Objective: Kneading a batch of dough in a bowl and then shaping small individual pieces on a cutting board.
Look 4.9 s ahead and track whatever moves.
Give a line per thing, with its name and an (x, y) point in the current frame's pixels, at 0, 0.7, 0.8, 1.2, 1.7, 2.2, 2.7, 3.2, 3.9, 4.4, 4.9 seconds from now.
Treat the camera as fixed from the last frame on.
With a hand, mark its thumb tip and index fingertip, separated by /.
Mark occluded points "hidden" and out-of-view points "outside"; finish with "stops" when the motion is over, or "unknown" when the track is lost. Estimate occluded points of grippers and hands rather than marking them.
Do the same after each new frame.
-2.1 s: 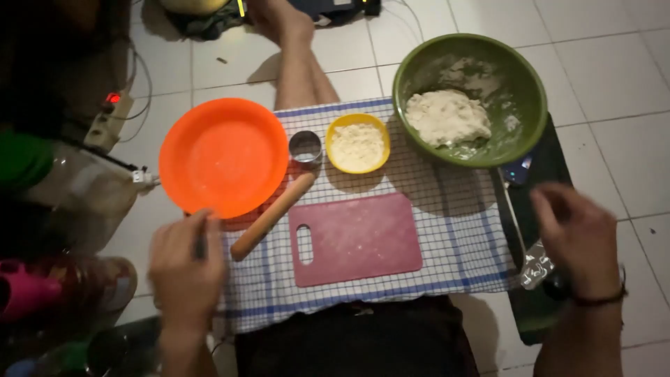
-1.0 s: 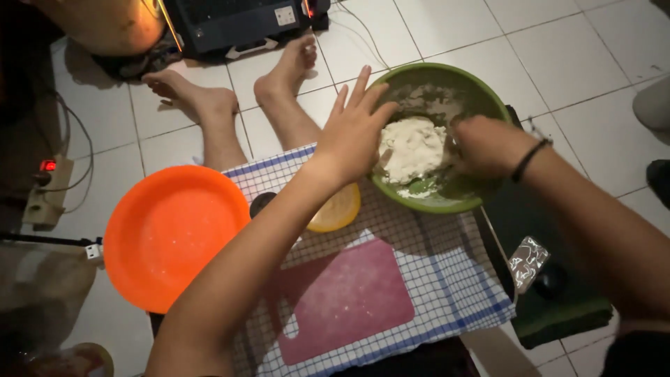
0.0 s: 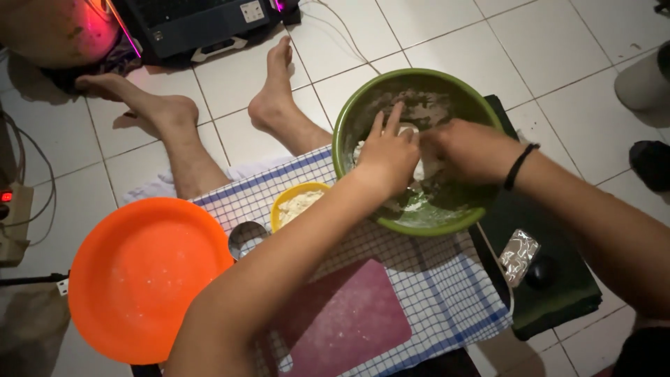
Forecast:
small piece of dough: hidden hidden hidden hidden hidden hidden hidden hidden (455, 159) (453, 185) (341, 330)
large lump of dough: (396, 155) (393, 155) (394, 155) (397, 158) (399, 156) (398, 154) (395, 154) (394, 154) (396, 158) (398, 169) (398, 169)
left hand: (407, 181)/(410, 138) (402, 180)/(408, 137) (405, 180)/(409, 138) (404, 178)/(409, 140) (405, 183)/(410, 140) (405, 182)/(409, 137) (406, 180)/(408, 136) (404, 181)/(406, 138) (405, 185)/(408, 140) (404, 218)/(412, 167) (344, 368)/(336, 323)
right hand: (440, 180)/(435, 152) (441, 165)/(448, 160) (439, 165)/(447, 160) (442, 156)/(437, 155) (449, 148)/(441, 140) (457, 150)/(454, 150) (452, 155)/(458, 155) (450, 160)/(453, 160) (456, 151)/(450, 148) (457, 184)/(447, 173) (339, 326)/(338, 303)

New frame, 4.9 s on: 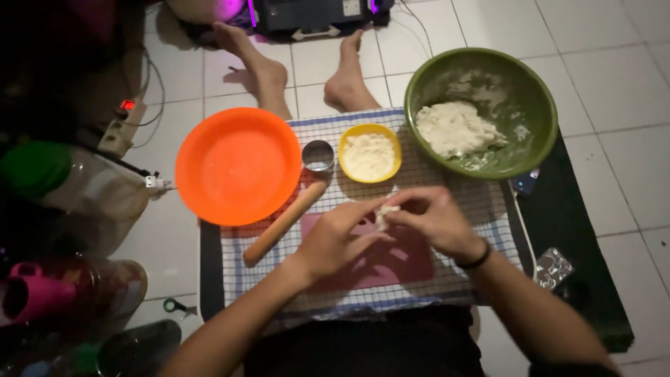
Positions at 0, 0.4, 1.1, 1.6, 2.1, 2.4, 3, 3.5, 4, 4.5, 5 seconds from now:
small piece of dough: (384, 216) (348, 231) stops
left hand: (384, 240)/(385, 197) (362, 253)/(355, 221) (344, 235)/(339, 223) (348, 244)/(345, 232) (347, 236)/(345, 223) (337, 218)/(336, 200) (339, 222)/(332, 185) (339, 226)/(333, 188) stops
right hand: (380, 221)/(382, 206) (352, 233)/(351, 216) (349, 237)/(337, 225) (357, 173)/(351, 158) (347, 179)/(345, 164) (343, 173)/(339, 157) stops

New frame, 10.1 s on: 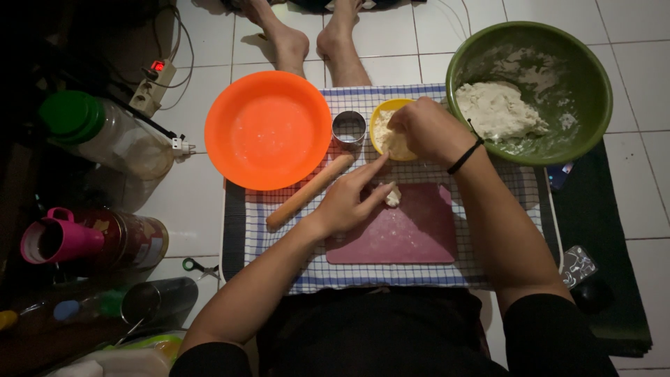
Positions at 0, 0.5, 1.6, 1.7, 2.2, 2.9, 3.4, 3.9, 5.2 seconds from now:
small piece of dough: (393, 197) (391, 195) (394, 186) (395, 186) (396, 191) (388, 176) (388, 177) (390, 179) (392, 183)
left hand: (387, 193)/(388, 156) (393, 213)/(391, 171) (395, 200)/(390, 182) (395, 199)/(391, 181) (396, 201)/(394, 190) (386, 184)/(388, 181) (385, 182)/(386, 176) (388, 184)/(387, 178) (388, 189)/(389, 184)
right hand: (400, 135)/(396, 133) (398, 138)/(392, 133) (403, 134)/(398, 133) (401, 137)/(398, 135) (403, 135)/(399, 132) (403, 208)/(388, 214) (397, 226)/(392, 224) (389, 261)/(399, 211) (382, 234)/(379, 214)

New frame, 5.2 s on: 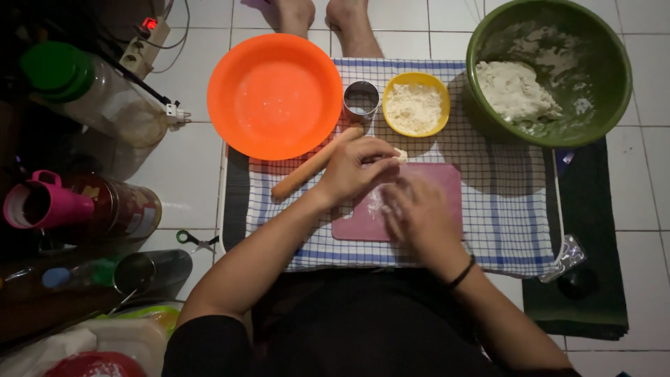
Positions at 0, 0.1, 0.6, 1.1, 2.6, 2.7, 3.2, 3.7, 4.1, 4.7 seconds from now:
small piece of dough: (401, 156) (401, 157) (401, 158) (401, 156) (399, 154) (397, 154) (405, 160) (403, 162) (402, 159) (401, 173)
left hand: (395, 162)/(396, 157) (394, 163)/(396, 158) (395, 163)/(397, 158) (397, 163)/(399, 159) (393, 164)/(394, 155) (395, 162)/(396, 157) (404, 166)/(404, 162) (403, 167)/(403, 161) (396, 168)/(403, 158) (408, 199)/(407, 142)
right hand: (384, 209)/(383, 188) (370, 232)/(365, 198) (365, 239)/(373, 191) (379, 225)/(386, 179) (365, 264)/(370, 212) (385, 248)/(391, 203) (412, 108)/(415, 112) (411, 103)/(406, 107) (415, 160)/(403, 145) (396, 176)/(392, 187)

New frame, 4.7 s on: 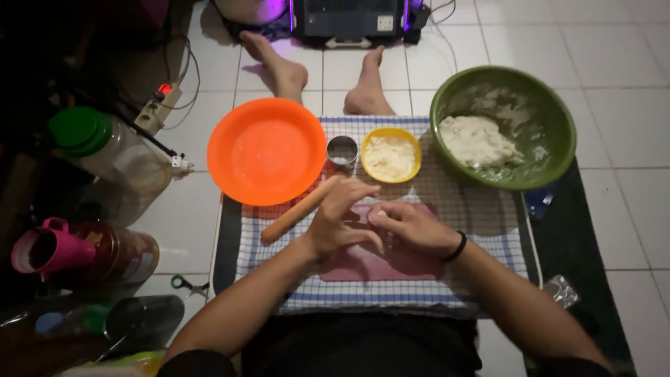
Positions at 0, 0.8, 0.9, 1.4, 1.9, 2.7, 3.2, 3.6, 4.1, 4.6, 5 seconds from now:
small piece of dough: (379, 215) (378, 207) (377, 209) (378, 209) (371, 210) (368, 221) (371, 228) (375, 223) (370, 217) (366, 219) (365, 221)
left hand: (383, 238)/(379, 186) (362, 184)/(380, 180) (355, 181)/(373, 178) (361, 183)/(374, 177) (351, 176)/(372, 177) (350, 177)/(372, 180) (351, 179)/(372, 181) stops
right hand: (374, 217)/(371, 228) (381, 212)/(364, 204) (384, 222)/(364, 196) (384, 219)/(366, 205) (370, 226)/(357, 205) (375, 207)/(351, 204) (369, 241)/(355, 225) (370, 229)/(363, 228) (368, 228)/(358, 220) (368, 224)/(352, 217) (370, 230)/(356, 215)

